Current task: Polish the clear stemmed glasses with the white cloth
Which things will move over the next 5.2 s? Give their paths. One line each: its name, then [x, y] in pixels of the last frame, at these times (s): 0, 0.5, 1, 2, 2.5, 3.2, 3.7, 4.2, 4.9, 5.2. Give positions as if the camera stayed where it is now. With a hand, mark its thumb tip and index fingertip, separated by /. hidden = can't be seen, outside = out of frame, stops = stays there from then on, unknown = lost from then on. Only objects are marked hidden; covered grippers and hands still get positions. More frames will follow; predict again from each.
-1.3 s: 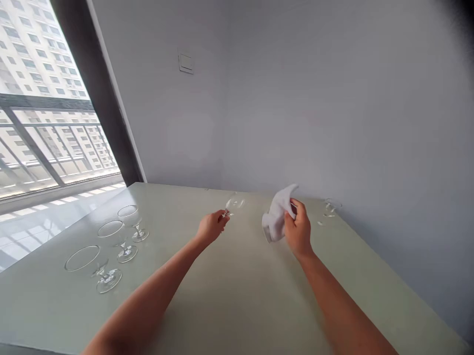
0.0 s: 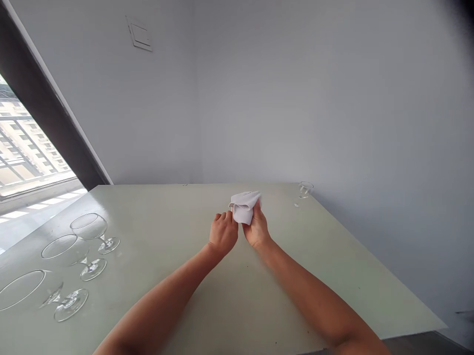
white cloth: [244, 206] [243, 207] [243, 211] [241, 205] [237, 226] [246, 228] [233, 238] [243, 223] [229, 252] [230, 257]
clear stemmed glass: [239, 209] [246, 198] [242, 195] [197, 192] [209, 200] [220, 198] [231, 205] [214, 208] [225, 222] [228, 229]
left hand: [230, 222]/[236, 219] [233, 218]/[241, 203] [222, 202]/[225, 196] [208, 190]/[202, 188] [221, 201]/[218, 198] [221, 206]/[219, 201] [225, 216]/[226, 211] [205, 220]/[209, 213] [209, 224]/[219, 213] [213, 229]/[225, 219]
right hand: [258, 200]/[246, 199] [237, 216]/[236, 217] [240, 210]/[234, 208] [242, 211]/[239, 208] [234, 216]/[230, 212] [253, 204]/[235, 207] [235, 213]/[231, 211] [256, 200]/[260, 208] [226, 241]/[217, 225] [231, 238]/[226, 230]

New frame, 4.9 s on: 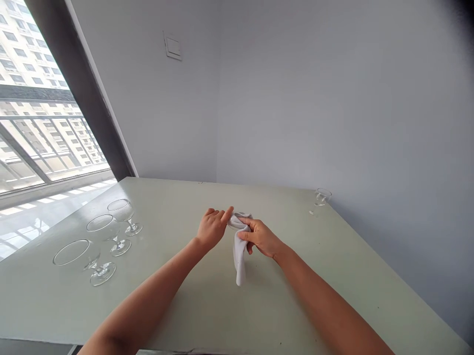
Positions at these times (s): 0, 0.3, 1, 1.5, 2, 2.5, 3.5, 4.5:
white cloth: [240, 247] [240, 252] [240, 269] [246, 279] [247, 273] [251, 268] [245, 285] [250, 241]
clear stemmed glass: [237, 219] [240, 227] [245, 250] [250, 256] [248, 259] [248, 262] [248, 264] [249, 253]
left hand: [222, 219]/[232, 210] [226, 224]/[238, 216] [234, 247]/[243, 241] [235, 253]/[238, 249] [234, 262]/[227, 272] [234, 264]/[223, 269] [236, 265]/[235, 259] [238, 260]/[240, 265]
right hand: [238, 235]/[230, 221] [243, 234]/[238, 227] [253, 250]/[248, 247] [253, 272]/[247, 263] [253, 281]/[241, 273] [254, 287]/[242, 278] [251, 286]/[237, 271] [255, 219]/[251, 232]

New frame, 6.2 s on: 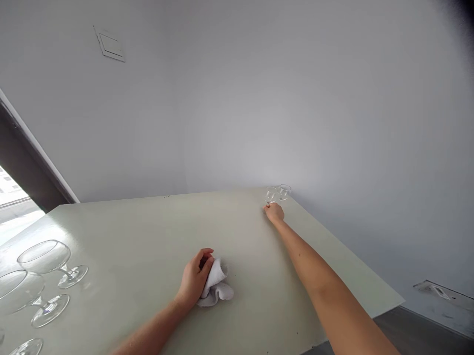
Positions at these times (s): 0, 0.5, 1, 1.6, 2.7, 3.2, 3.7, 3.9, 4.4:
white cloth: [215, 283] [216, 285] [198, 298] [210, 268] [210, 256] [216, 227] [225, 224] [227, 223] [212, 237]
clear stemmed glass: [19, 346] [19, 346] [19, 346] [19, 346] [200, 261] [216, 222] [207, 215] [201, 207] [206, 211]
left hand: [213, 257]/[214, 254] [212, 260]/[216, 256] [190, 256]/[191, 248] outside [197, 267]/[201, 271] [207, 234]/[205, 230] [192, 226]/[195, 213] [188, 220]/[190, 209] [190, 224]/[198, 212]
right hand: [266, 208]/[266, 211] [266, 208]/[269, 206] [205, 294]/[208, 295] [219, 260]/[217, 259] [214, 275]/[201, 270] [223, 214]/[222, 218] unknown

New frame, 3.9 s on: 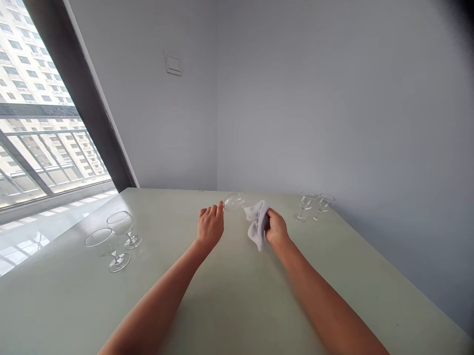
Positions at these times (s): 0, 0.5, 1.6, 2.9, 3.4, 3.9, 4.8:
white cloth: [258, 223] [243, 233] [251, 254] [257, 270] [277, 223] [240, 254] [237, 241]
clear stemmed glass: [233, 203] [237, 208] [248, 245] [245, 276] [226, 245] [233, 241] [223, 228]
left hand: [219, 214]/[222, 203] [221, 217]/[229, 207] [237, 248]/[233, 248] [228, 277]/[229, 277] [223, 253]/[230, 257] [214, 239]/[228, 260] [227, 227]/[231, 234]
right hand: [263, 210]/[264, 214] [248, 222]/[245, 205] [253, 262]/[244, 253] [254, 293]/[245, 282] [276, 235]/[264, 225] [235, 273]/[221, 267] [233, 257]/[221, 248]

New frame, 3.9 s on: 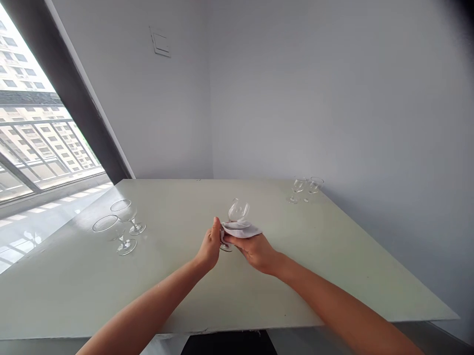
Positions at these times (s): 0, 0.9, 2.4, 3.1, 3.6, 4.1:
white cloth: [241, 230] [238, 220] [246, 260] [238, 264] [240, 253] [257, 234]
clear stemmed glass: [236, 218] [225, 208] [282, 189] stops
clear stemmed glass: [113, 235] [113, 235] [113, 235] [113, 235] [115, 234] [199, 219]
left hand: [217, 218]/[231, 236] [228, 208]/[232, 214] [225, 230]/[228, 225] [176, 223]/[169, 216] [128, 239]/[117, 235] [194, 232]/[197, 228]
right hand: [238, 245]/[225, 241] [235, 233]/[224, 227] [277, 196]/[277, 198] [223, 258]/[224, 246] [236, 238]/[236, 241] [262, 217]/[263, 220]

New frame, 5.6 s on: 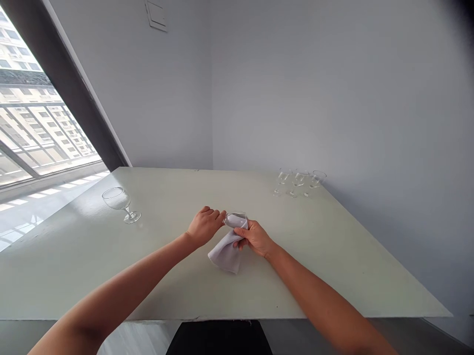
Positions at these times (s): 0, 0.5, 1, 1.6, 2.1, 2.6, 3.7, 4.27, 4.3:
white cloth: [229, 247] [234, 250] [232, 249] [232, 251] [232, 246] [233, 237] [239, 209] [232, 193] [229, 192]
clear stemmed glass: [233, 220] [233, 228] [230, 222] [232, 224] [235, 220] [224, 241] [235, 209] [234, 186] [235, 186]
left hand: [223, 221]/[226, 214] [223, 234]/[217, 239] [221, 224]/[219, 226] [220, 226]/[218, 230] [222, 222]/[224, 217] [212, 240]/[211, 256] [225, 220]/[221, 231] [228, 198]/[232, 192] [228, 198]/[231, 190]
right hand: [236, 227]/[231, 225] [237, 242]/[237, 247] [238, 230]/[238, 235] [238, 236]/[234, 236] [241, 222]/[239, 225] [240, 244]/[222, 249] [247, 191]/[244, 203] [238, 194]/[231, 196] [237, 195]/[230, 197]

